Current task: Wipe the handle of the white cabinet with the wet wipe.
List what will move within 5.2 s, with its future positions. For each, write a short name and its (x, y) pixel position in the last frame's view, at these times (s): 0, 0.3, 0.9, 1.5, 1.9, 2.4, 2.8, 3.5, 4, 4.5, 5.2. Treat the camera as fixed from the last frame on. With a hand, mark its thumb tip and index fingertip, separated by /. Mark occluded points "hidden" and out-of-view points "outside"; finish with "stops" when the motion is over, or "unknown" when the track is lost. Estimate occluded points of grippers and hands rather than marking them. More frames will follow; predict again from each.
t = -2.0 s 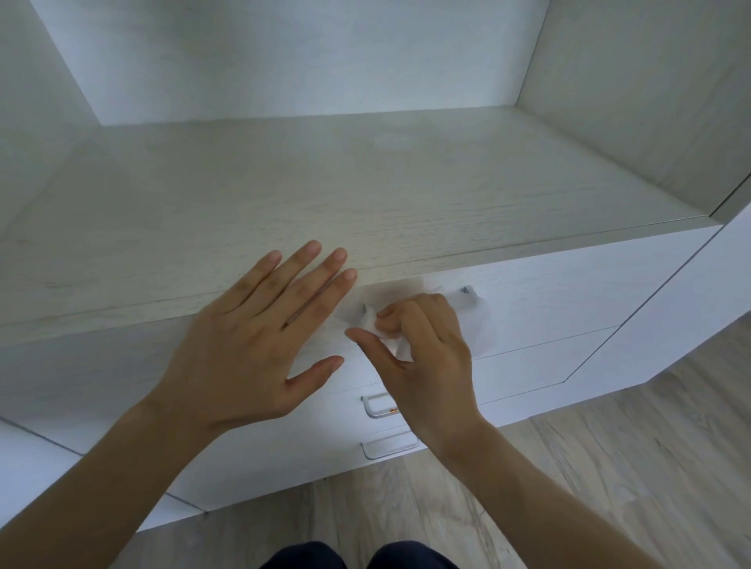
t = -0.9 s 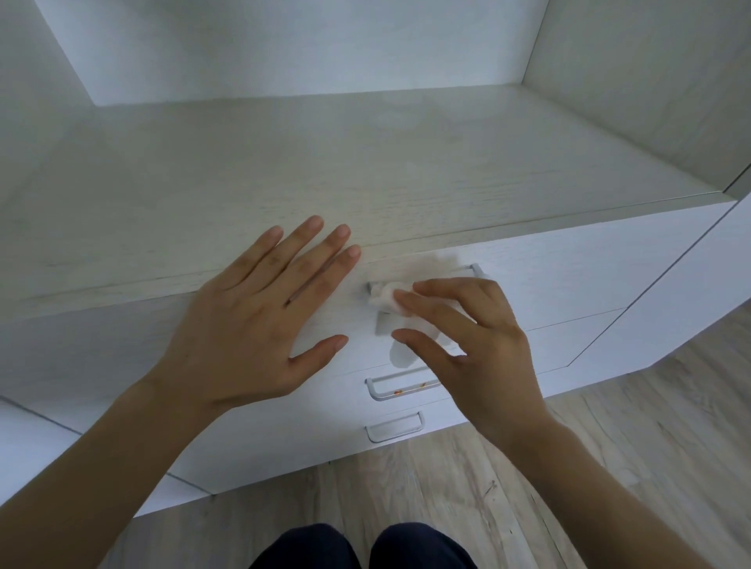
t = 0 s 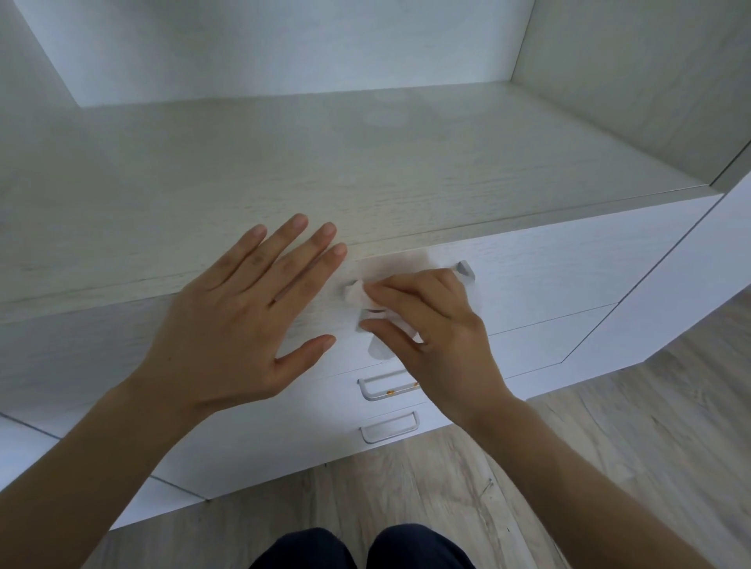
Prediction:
white wet wipe: (387, 307) (381, 305) (370, 304) (371, 304) (370, 301) (373, 302) (373, 300) (379, 299) (369, 299) (387, 300) (354, 296)
right hand: (370, 314)/(373, 284) (391, 321)/(381, 285) (379, 310)/(376, 293) (372, 302)/(385, 290) (379, 302)/(385, 296) (391, 302)/(388, 289) (390, 305)/(387, 294) (388, 297)/(397, 291) (384, 302)/(390, 293) (400, 301)/(402, 286) (383, 305)/(366, 292)

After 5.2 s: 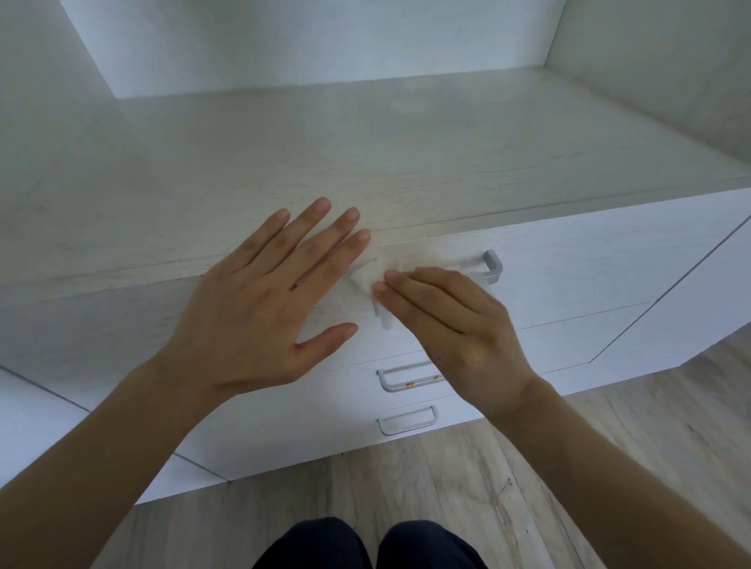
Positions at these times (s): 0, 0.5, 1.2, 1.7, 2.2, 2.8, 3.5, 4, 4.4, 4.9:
white wet wipe: (375, 283) (468, 275) (426, 371) (408, 376) (402, 377) stops
right hand: (405, 293)/(387, 279) (496, 284)/(484, 265) (447, 383)/(440, 366) (398, 407)/(401, 381) (399, 390)/(397, 378) (397, 386)/(404, 381) (398, 388)/(401, 380) stops

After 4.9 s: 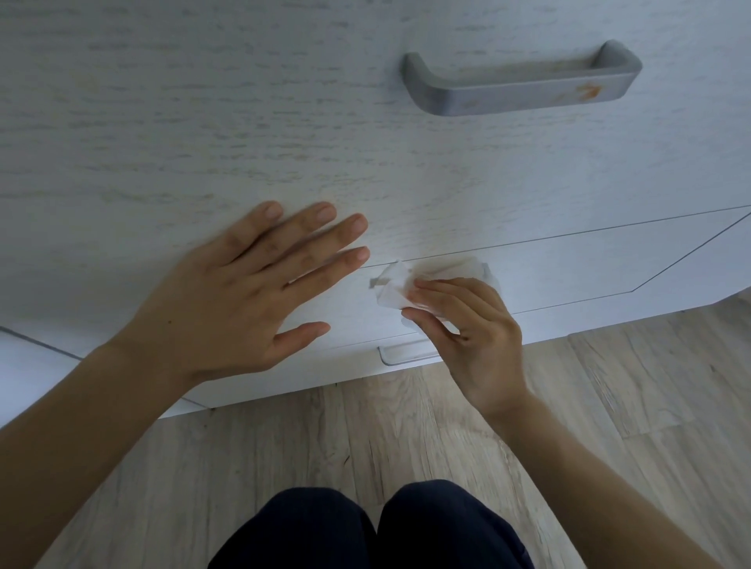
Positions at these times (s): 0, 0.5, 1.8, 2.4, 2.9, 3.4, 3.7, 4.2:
right hand: (410, 304)/(414, 290) (395, 320)/(403, 287) (414, 303)/(411, 285) (425, 305)/(423, 284) (424, 299)/(427, 282) (428, 297)/(436, 281) (436, 297)/(443, 283) (453, 296)/(451, 279)

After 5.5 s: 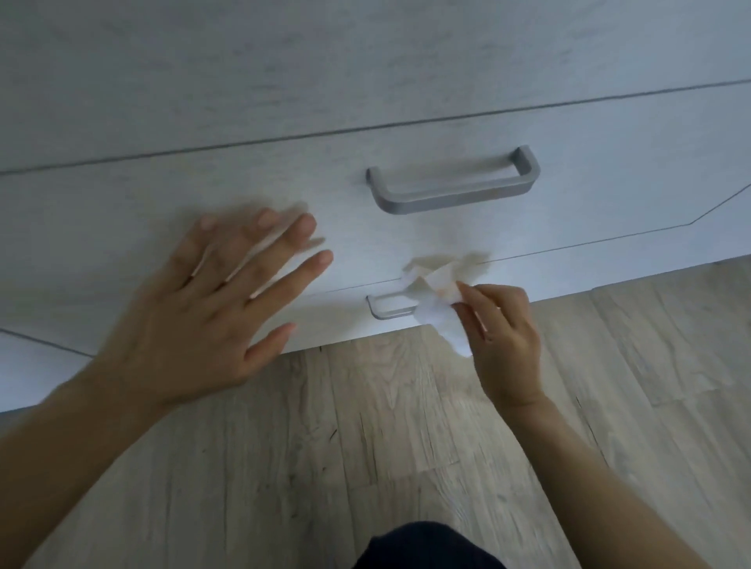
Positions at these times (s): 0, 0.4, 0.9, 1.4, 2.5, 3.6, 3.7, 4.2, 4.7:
white wet wipe: (439, 300) (409, 288) (390, 298) (402, 306) (396, 307) (398, 304) (416, 302) (404, 303) (398, 301)
right hand: (464, 298)/(461, 280) (434, 317)/(425, 288) (412, 312)/(403, 292) (414, 305)/(409, 288) (402, 311)/(398, 293) (405, 307)/(409, 299) (426, 302)/(428, 294) (400, 309)/(412, 304) (404, 310)/(410, 305)

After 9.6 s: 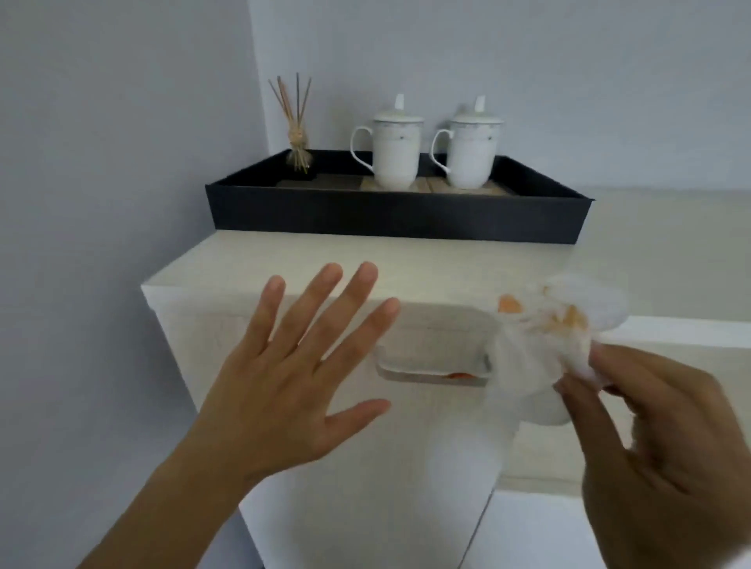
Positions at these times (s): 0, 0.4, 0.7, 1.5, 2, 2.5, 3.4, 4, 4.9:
white wet wipe: hidden (460, 374) (449, 365) (421, 364) (419, 371) (413, 362) (431, 376) (442, 378) (424, 365)

